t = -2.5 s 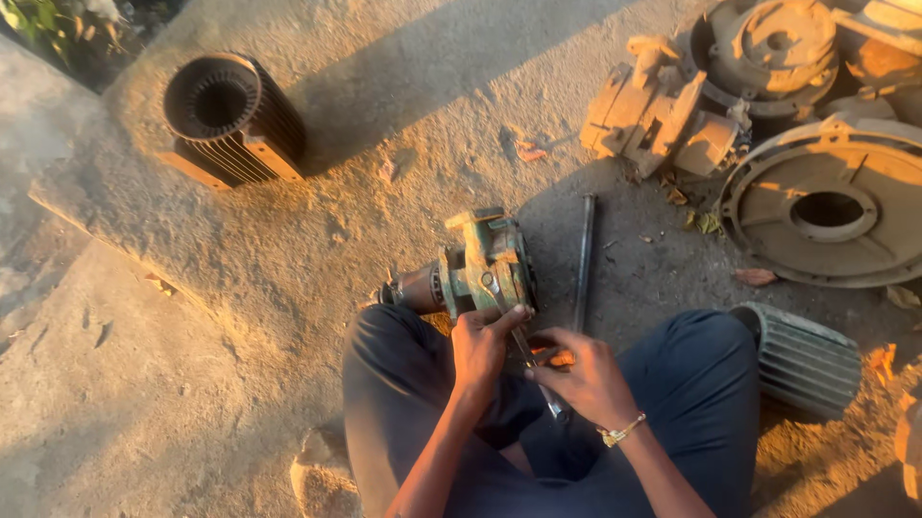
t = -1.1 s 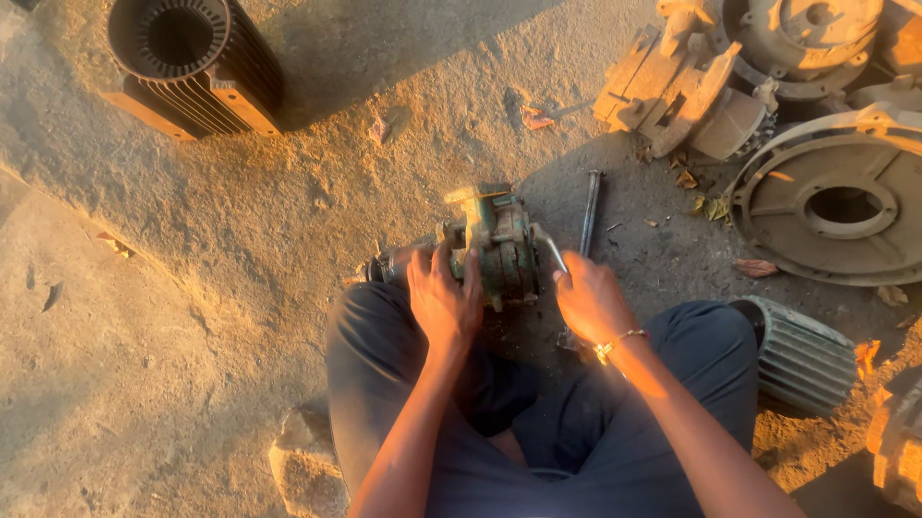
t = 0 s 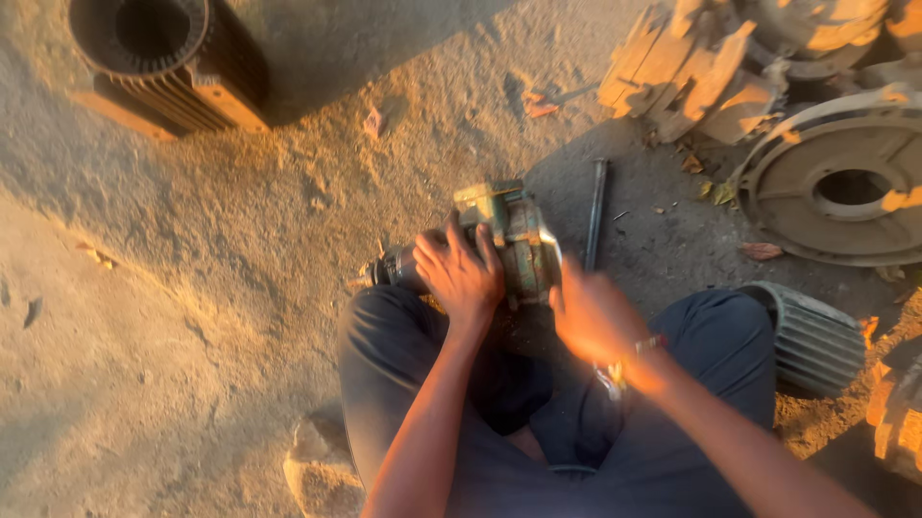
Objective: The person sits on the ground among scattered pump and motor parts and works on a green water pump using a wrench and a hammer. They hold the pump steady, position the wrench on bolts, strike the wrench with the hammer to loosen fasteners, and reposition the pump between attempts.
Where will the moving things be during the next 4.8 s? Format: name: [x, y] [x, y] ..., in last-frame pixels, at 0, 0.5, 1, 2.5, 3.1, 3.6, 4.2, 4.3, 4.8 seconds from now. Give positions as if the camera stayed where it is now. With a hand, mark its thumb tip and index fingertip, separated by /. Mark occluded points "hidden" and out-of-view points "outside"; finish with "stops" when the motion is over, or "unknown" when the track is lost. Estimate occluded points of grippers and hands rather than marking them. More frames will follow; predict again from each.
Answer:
green water pump: [493, 250] [490, 263] [495, 290] [489, 289] [473, 289] [483, 280] [477, 275] [479, 273] [484, 279]
silver ring wrench: [572, 295] [562, 305] [579, 365] [550, 345] [535, 301] [537, 291] [540, 278] stops
long dark metal rod: [594, 237] [594, 237] [594, 237] [594, 237] [594, 237] [594, 237] [631, 258] [652, 259] [657, 252]
left hand: [483, 228]/[453, 213] [543, 192]/[502, 191] [527, 221]/[513, 224] [508, 220]/[495, 226] [487, 210]/[460, 215] [495, 209]/[471, 218] [485, 200]/[465, 216] [489, 198]/[467, 214] [497, 204]/[471, 220]
right hand: [556, 301]/[570, 289] [557, 340]/[571, 355] [581, 418]/[586, 409] [549, 360]/[556, 366] [533, 312]/[544, 269] [543, 298]/[536, 254] [590, 308]/[591, 241] [602, 303]/[606, 249] [541, 268]/[533, 246]

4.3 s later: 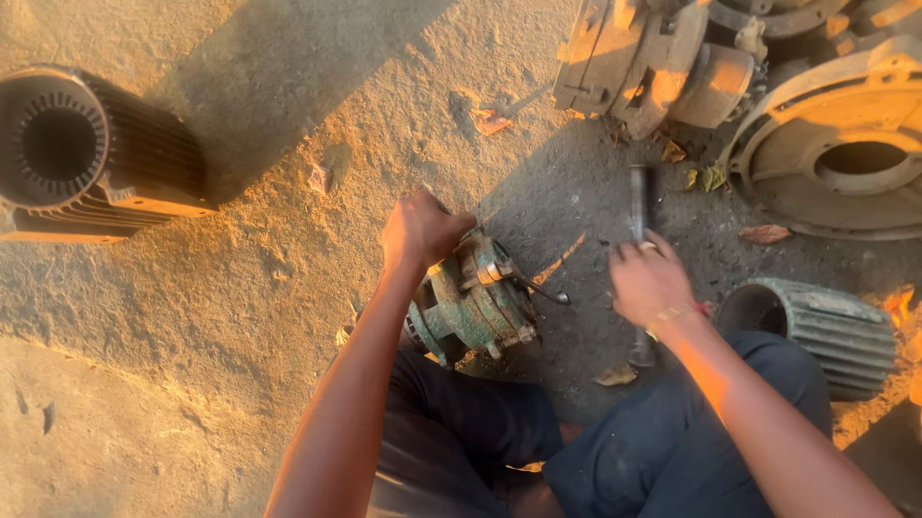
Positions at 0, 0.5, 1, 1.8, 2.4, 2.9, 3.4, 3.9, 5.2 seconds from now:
silver ring wrench: [534, 286] [528, 289] [534, 279] [565, 294] [546, 299] [544, 325] [544, 317] [527, 271] [551, 287]
right hand: [604, 303]/[598, 245] [534, 275]/[521, 255] [553, 292]/[542, 274] [572, 322]/[579, 312] [557, 318]/[576, 325] [549, 360]/[552, 360] [558, 344]/[559, 311] [528, 273]/[518, 246] [546, 293]/[547, 268]

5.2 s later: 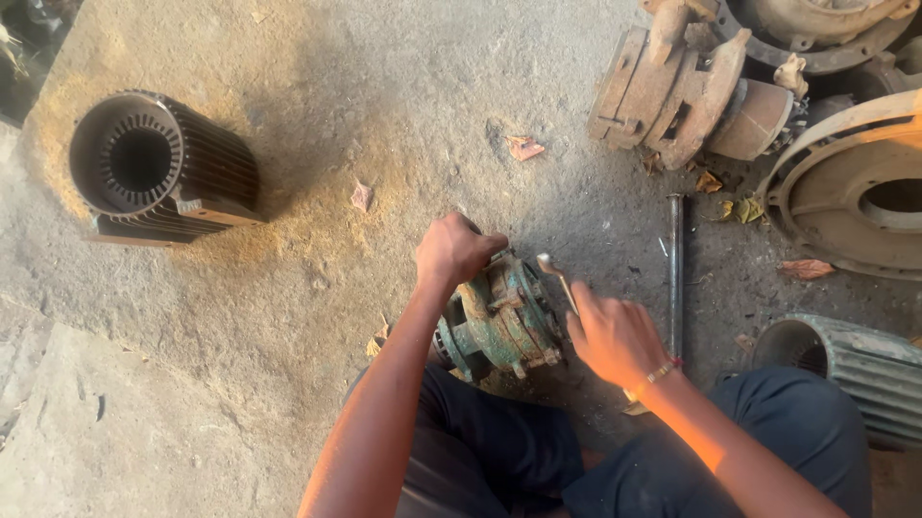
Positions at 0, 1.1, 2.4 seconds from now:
silver ring wrench: [579, 311] [581, 383] [566, 310]
right hand: [574, 316]/[576, 291] [565, 376]/[571, 353] [584, 311]/[573, 287]

